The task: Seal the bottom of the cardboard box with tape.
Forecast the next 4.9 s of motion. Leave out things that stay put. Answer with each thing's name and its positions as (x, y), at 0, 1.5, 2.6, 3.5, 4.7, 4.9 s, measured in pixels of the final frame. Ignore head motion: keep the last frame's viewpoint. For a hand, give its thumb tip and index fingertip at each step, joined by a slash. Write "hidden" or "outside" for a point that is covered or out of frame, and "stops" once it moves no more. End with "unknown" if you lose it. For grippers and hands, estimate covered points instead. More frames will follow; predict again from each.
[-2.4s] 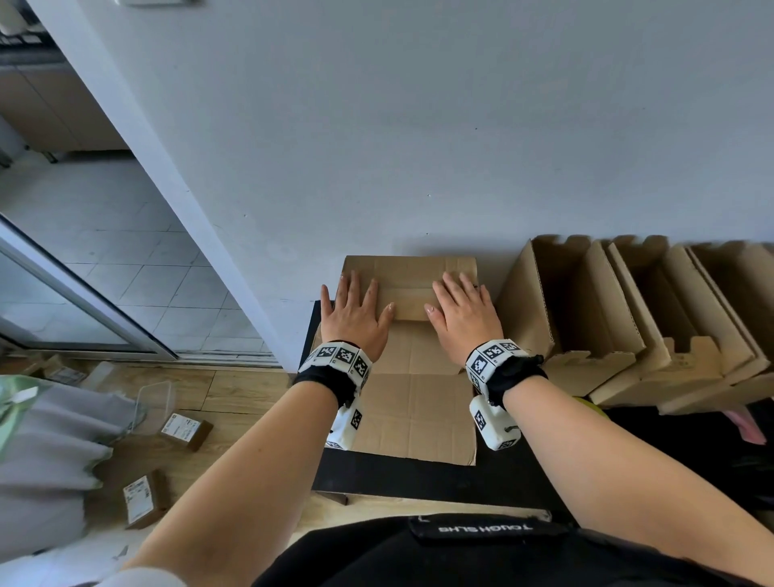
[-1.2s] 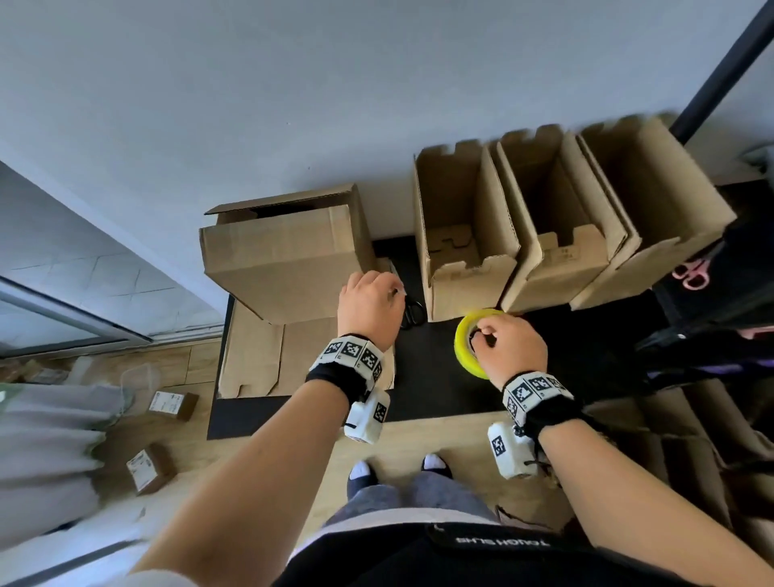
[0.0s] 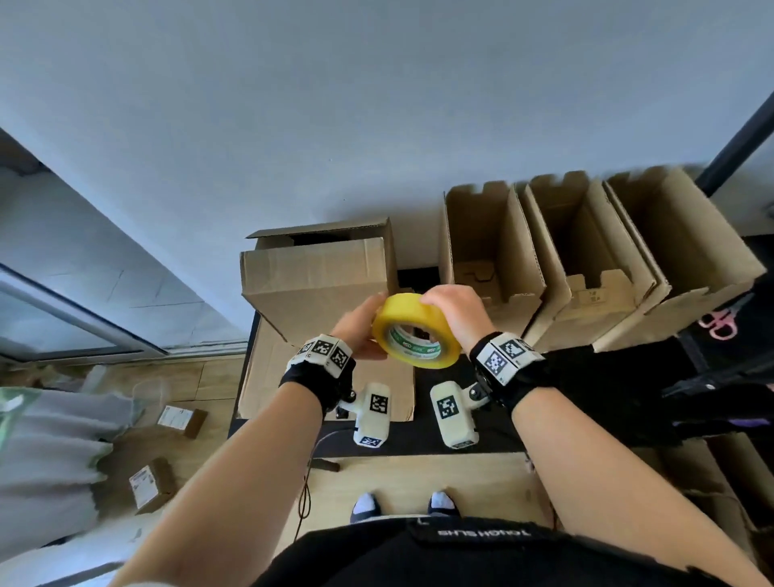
yellow tape roll: (416, 330) outside (198, 97) (224, 135) (213, 128) (222, 134)
left hand: (385, 290)/(389, 318) outside (111, 8)/(158, 33) (166, 41)/(233, 105) (140, 47)/(208, 97) (148, 53)/(214, 102)
right hand: (422, 295)/(424, 309) outside (184, 5)/outside (213, 110)/(164, 42) (198, 90)/(168, 60) (203, 93)/(177, 68)

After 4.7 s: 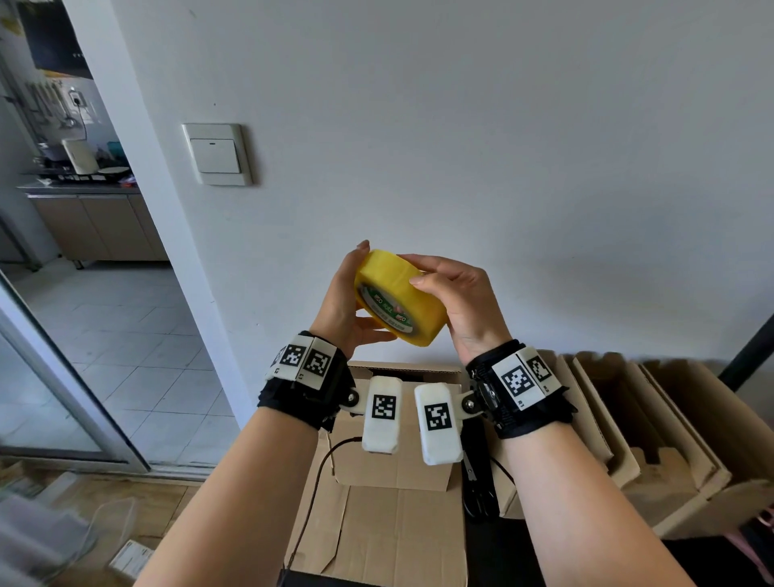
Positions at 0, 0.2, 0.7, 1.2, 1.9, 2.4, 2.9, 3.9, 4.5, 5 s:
yellow tape roll: (400, 298) (404, 302) (403, 303) (413, 306) (417, 317) (420, 319) (432, 332) (434, 327) (425, 324) (409, 325)
left hand: (369, 246)/(387, 275) (372, 250)/(389, 277) (371, 249)/(387, 277) (383, 251)/(393, 277) (394, 258)/(392, 273) (419, 269)/(404, 295) (419, 296)/(433, 304) (415, 296)/(428, 300) (413, 274)/(417, 295) (386, 258)/(398, 290)
right hand: (413, 279)/(398, 261) (411, 280)/(404, 265) (411, 284)/(402, 268) (420, 286)/(411, 274) (429, 289)/(418, 281) (430, 269)/(421, 277) (436, 275)/(434, 286) (441, 271)/(439, 284) (426, 274)/(425, 291) (417, 289)/(413, 311)

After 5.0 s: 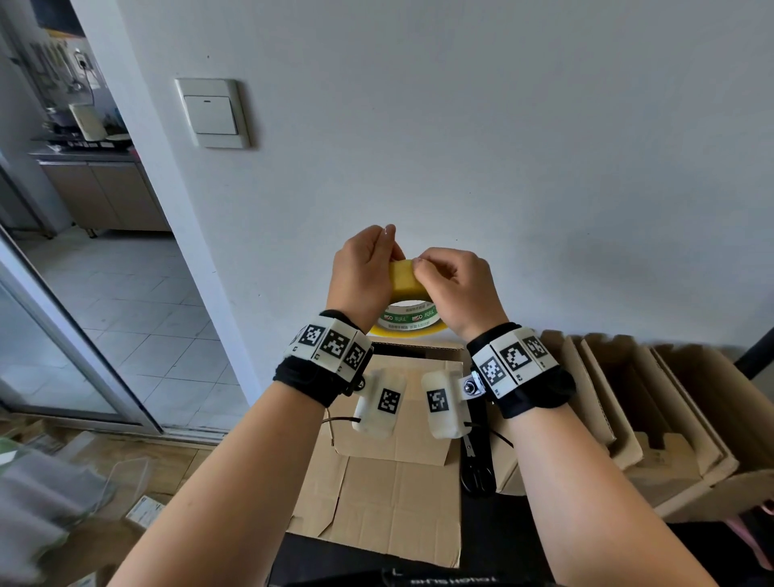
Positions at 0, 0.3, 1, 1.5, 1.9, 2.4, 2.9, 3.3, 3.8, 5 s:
yellow tape roll: (409, 299) (407, 301) (406, 306) (405, 301) (408, 304) (411, 309) (409, 310) (411, 314) (426, 304) (435, 288)
left hand: (387, 227)/(399, 262) (389, 226)/(398, 263) (390, 235)/(396, 270) (391, 231)/(397, 265) (399, 233)/(401, 268) (406, 236)/(407, 271) (400, 239)/(402, 273) (404, 247)/(405, 281) (414, 250)/(388, 279) (409, 259)/(405, 280)
right hand: (418, 261)/(414, 285) (417, 264)/(411, 287) (412, 277)/(411, 290) (416, 272)/(414, 285) (415, 276)/(417, 287) (417, 278)/(425, 290) (416, 280)/(415, 290) (406, 290)/(419, 299) (429, 276)/(426, 268) (435, 273)/(440, 267)

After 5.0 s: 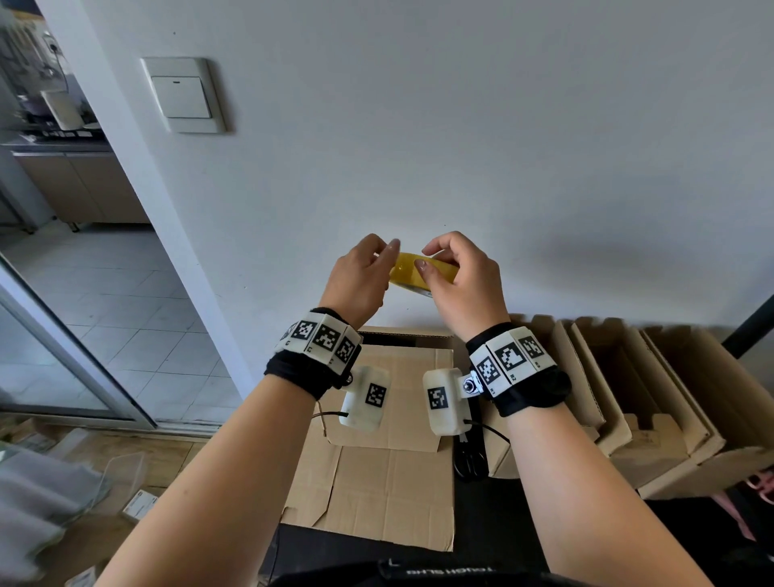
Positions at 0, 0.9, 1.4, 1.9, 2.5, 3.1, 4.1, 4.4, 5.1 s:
brown cardboard box: (392, 390) (392, 390) (392, 390) (392, 390) (392, 390) (392, 390) (392, 390) (392, 390) (381, 375)
yellow tape roll: (421, 275) (428, 279) (425, 277) (430, 273) (430, 287) (470, 272) (436, 303) (430, 314) (417, 313)
left hand: (394, 246)/(390, 267) (405, 265)/(401, 275) (396, 264)/(396, 276) (403, 250)/(399, 259) (400, 238)/(391, 252) (388, 243)/(385, 251) (375, 316)/(374, 339) (374, 323)/(382, 344) (366, 330)/(372, 345)
right hand: (421, 259)/(426, 254) (421, 270)/(425, 259) (424, 270)/(428, 261) (428, 262)/(432, 252) (438, 278)/(440, 259) (428, 313)/(432, 291) (409, 318)/(414, 269) (405, 326)/(409, 280) (390, 332)/(400, 283)

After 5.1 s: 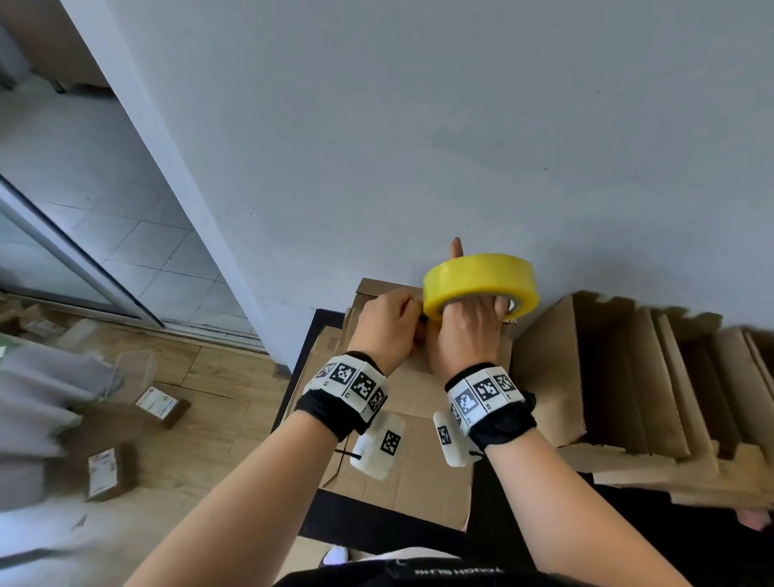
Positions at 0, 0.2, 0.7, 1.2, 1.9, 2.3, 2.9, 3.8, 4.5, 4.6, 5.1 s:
brown cardboard box: (414, 345) (414, 345) (409, 342) (409, 345) (421, 348) (428, 360) stops
yellow tape roll: (480, 288) (476, 288) (480, 297) (476, 303) (558, 325) (586, 342) (609, 391) (576, 390) (574, 385) stops
left hand: (409, 302)/(414, 321) (401, 294)/(405, 305) (351, 279)/(366, 290) (350, 294)/(358, 307) (349, 291)/(354, 301) (343, 267)/(359, 278) (321, 282)/(334, 284) (357, 289)/(340, 293) (373, 309)/(341, 288) (375, 313)/(342, 291) (377, 320)/(342, 294)
right hand: (438, 306)/(464, 245) (430, 302)/(462, 246) (410, 300)/(467, 246) (413, 302)/(474, 274) (485, 299)/(514, 308) (509, 312)/(557, 312) (554, 337)/(545, 387) (520, 348)/(512, 359) (529, 327)/(518, 367) (522, 330)/(516, 375) (522, 336)/(515, 378)

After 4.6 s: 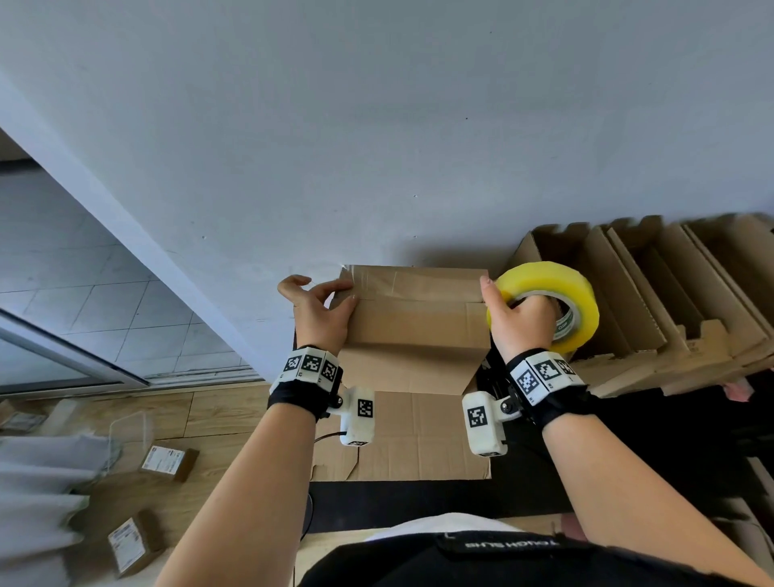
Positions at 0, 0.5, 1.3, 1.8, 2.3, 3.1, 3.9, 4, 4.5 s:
yellow tape roll: (543, 310) (542, 313) (537, 301) (522, 289) (519, 288) (522, 288) (534, 299) stops
left hand: (349, 299)/(312, 286) (353, 305)/(312, 289) (340, 306)/(306, 293) (337, 284)/(307, 292) (331, 288)/(300, 296) (334, 306)/(327, 328) (329, 281)/(342, 297) (325, 287)/(343, 308) (315, 297)/(326, 293)
right hand: (487, 273)/(493, 317) (488, 279)/(493, 320) (473, 286)/(490, 317) (460, 312)/(484, 321) (462, 316)/(482, 319) (465, 303)/(482, 320) (471, 282)/(493, 316) stops

